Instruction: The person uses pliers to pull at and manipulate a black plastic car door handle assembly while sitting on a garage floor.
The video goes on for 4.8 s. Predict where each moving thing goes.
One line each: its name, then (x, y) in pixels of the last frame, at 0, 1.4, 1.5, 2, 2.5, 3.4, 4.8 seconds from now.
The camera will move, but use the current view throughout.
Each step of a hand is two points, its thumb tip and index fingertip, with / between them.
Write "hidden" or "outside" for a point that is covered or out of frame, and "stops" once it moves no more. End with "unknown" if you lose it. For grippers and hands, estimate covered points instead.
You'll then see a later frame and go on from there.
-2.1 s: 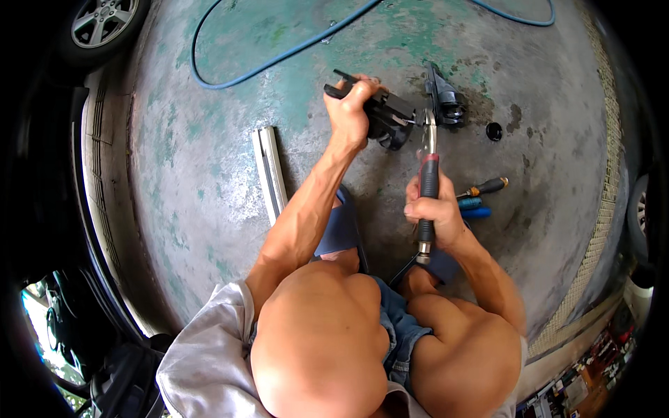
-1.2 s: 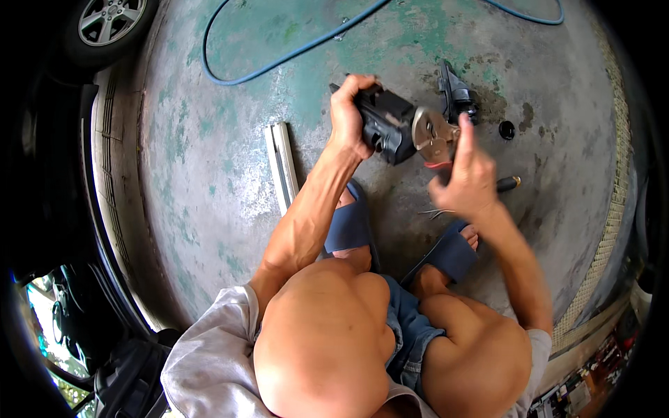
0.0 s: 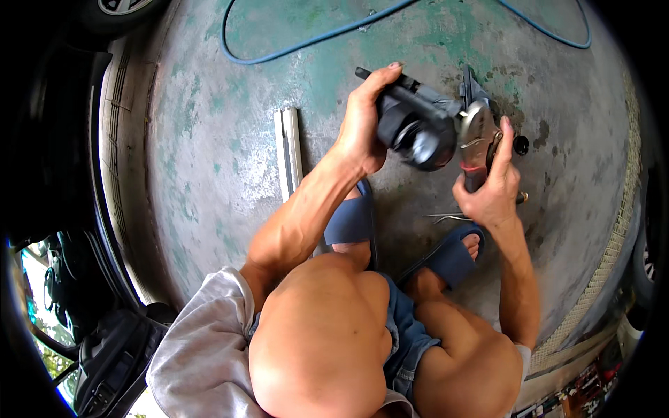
black plastic handle assembly: (413, 120) (395, 79) (412, 78) (409, 104) (395, 159) (422, 231) (431, 133)
locking pliers with red-black grip: (476, 157) (450, 153) (451, 162) (452, 193) (452, 224) (490, 217) (482, 213)
left hand: (391, 65)/(411, 83) (351, 37)/(383, 37) (343, 39)/(411, 42) (416, 147)/(422, 65) (410, 141)/(432, 145) (451, 211)/(458, 224) (422, 173)/(445, 74)
right hand: (465, 168)/(509, 116) (448, 156)/(489, 114) (442, 174)/(488, 125) (445, 226)/(472, 150) (450, 250)/(469, 179) (490, 183)/(470, 219) (458, 249)/(460, 197)

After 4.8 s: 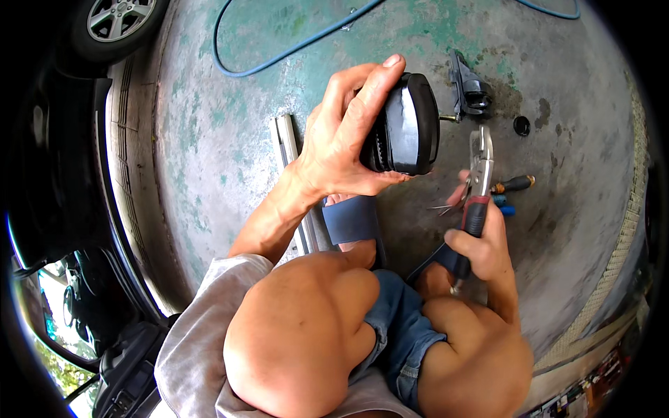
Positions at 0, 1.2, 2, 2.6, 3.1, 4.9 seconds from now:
black plastic handle assembly: (402, 123) (415, 150) (416, 151) (416, 151) (411, 150) (384, 154)
locking pliers with red-black grip: (477, 199) (453, 175) (448, 170) (450, 168) (449, 165) (446, 190)
left hand: (404, 165)/(400, 60) (404, 160)/(424, 108) (406, 165)/(418, 118) (418, 173)/(405, 144) (414, 182)/(403, 139) (369, 160)/(421, 144)
right hand: (455, 239)/(453, 185) (442, 199)/(470, 139) (442, 180)/(475, 131) (438, 183)/(481, 131) (435, 180)/(478, 130) (452, 188)/(448, 141)

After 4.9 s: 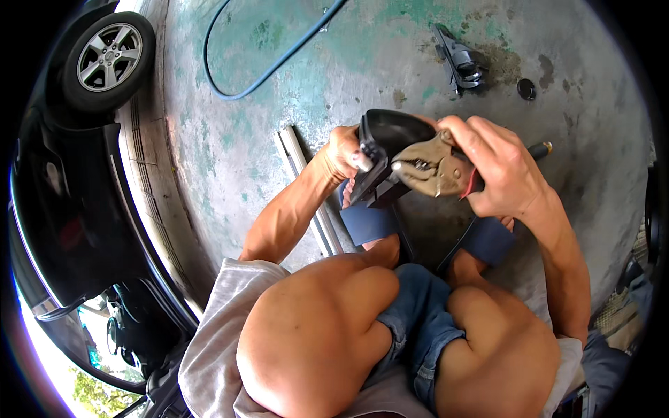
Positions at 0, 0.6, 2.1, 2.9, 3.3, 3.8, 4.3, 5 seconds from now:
black plastic handle assembly: (385, 148) (413, 122) (411, 109) (405, 110) (410, 124) (409, 179) (407, 116) (403, 105)
locking pliers with red-black grip: (455, 176) (458, 168) (482, 157) (468, 157) (468, 169) (468, 175) (472, 158) (472, 109)
left hand: (365, 159)/(425, 130) (412, 150)/(417, 90) (423, 150)/(444, 79) (418, 137)/(438, 85) (415, 160)/(434, 109) (407, 135)/(454, 174) (377, 134)/(404, 63) (312, 62)/(365, 64)
right hand: (463, 172)/(446, 124) (455, 188)/(457, 164) (476, 161)/(479, 109) (468, 176)/(474, 125) (470, 191)/(475, 140) (482, 180)/(467, 108) (452, 179)/(457, 167) (459, 117)/(484, 64)

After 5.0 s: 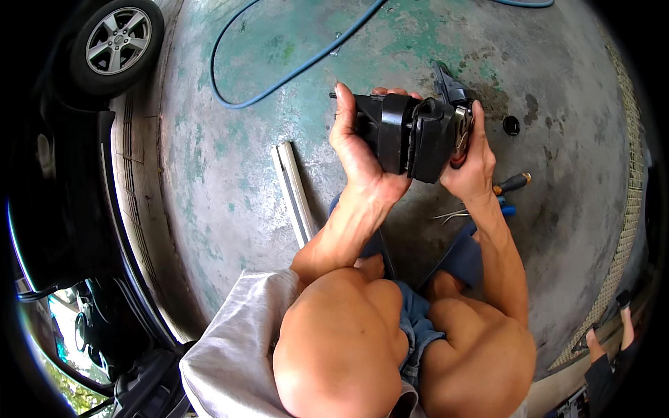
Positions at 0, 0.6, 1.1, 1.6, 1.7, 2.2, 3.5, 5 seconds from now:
black plastic handle assembly: (406, 134) (393, 134) (380, 229) (382, 91) (389, 91) (405, 122) (388, 131) (373, 134)
locking pliers with red-black grip: (461, 141) (451, 209) (479, 265) (454, 165) (445, 132) (463, 137) (432, 218) (452, 223)
left hand: (332, 85)/(378, 94) (364, 193)/(419, 106) (396, 242)/(421, 219) (331, 76)/(358, 80) (329, 68)/(354, 74) (355, 87)/(380, 95) (325, 98)/(357, 93) (319, 104)/(360, 81)
right hand: (448, 148)/(475, 102) (447, 238)/(416, 202) (450, 267)/(416, 246) (433, 183)/(428, 145) (429, 146)/(442, 106) (460, 149)/(469, 100) (414, 193)/(415, 188) (451, 184)/(451, 168)

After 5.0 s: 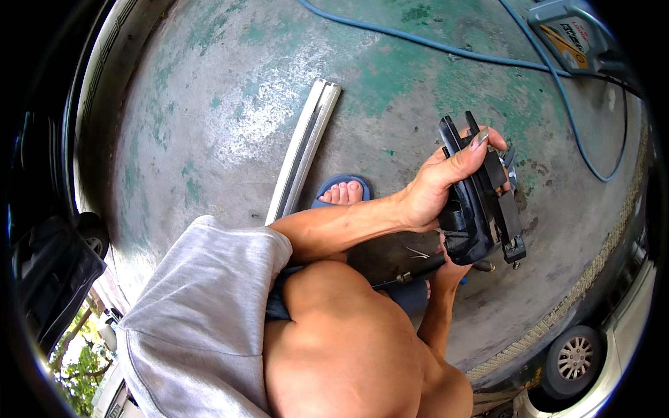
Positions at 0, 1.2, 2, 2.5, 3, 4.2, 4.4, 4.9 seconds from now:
black plastic handle assembly: (478, 199) (451, 163) (474, 185) (475, 192) (475, 191) (483, 196) (481, 194) (474, 203)
locking pliers with red-black grip: (426, 268) (474, 262) (471, 265) (470, 265) (472, 263) (470, 262) (471, 261) (457, 263)
left hand: (470, 133)/(499, 140) (450, 121)/(463, 106) (467, 188)/(483, 125) (470, 200)/(488, 126) (479, 208)/(484, 121) (480, 217)/(495, 128) (479, 212)/(492, 125) (470, 230)/(483, 166)
right hand: (448, 239)/(456, 226) (460, 299)/(451, 237) (445, 305)/(440, 242) (444, 304)/(442, 242) (446, 300)/(444, 239) (447, 278)/(449, 239) (448, 275)/(449, 240) (438, 266)/(429, 254)

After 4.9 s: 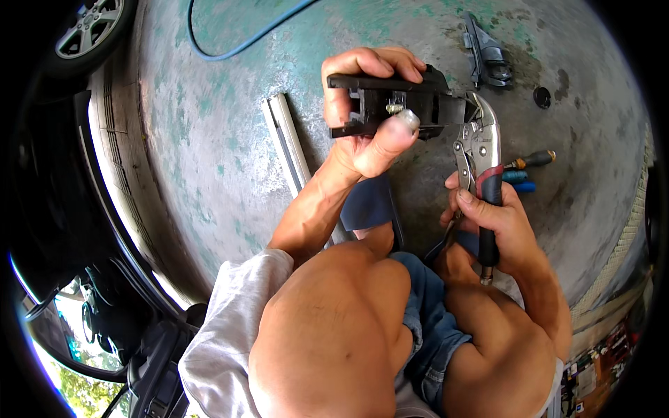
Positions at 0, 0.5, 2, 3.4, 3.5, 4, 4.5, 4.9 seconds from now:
black plastic handle assembly: (397, 102) (415, 100) (405, 97) (438, 128) (436, 136) (433, 130) (437, 113) (428, 119)
locking pliers with red-black grip: (485, 176) (493, 179) (486, 149) (504, 146) (499, 144) (508, 132) (533, 136) (526, 163)
left hand: (416, 136)/(374, 58) (442, 137)/(397, 60) (342, 59)/(376, 62) (406, 73)/(447, 89) (409, 78)/(448, 95) (412, 72)/(435, 88) (413, 39)/(436, 61) (421, 48)/(443, 63)
right hand: (460, 193)/(451, 183) (459, 190)/(456, 189) (477, 182)/(485, 164) (514, 156)/(528, 122) (517, 155)/(527, 117) (525, 139)/(530, 104) (537, 133)/(550, 108) (530, 128)/(548, 119)

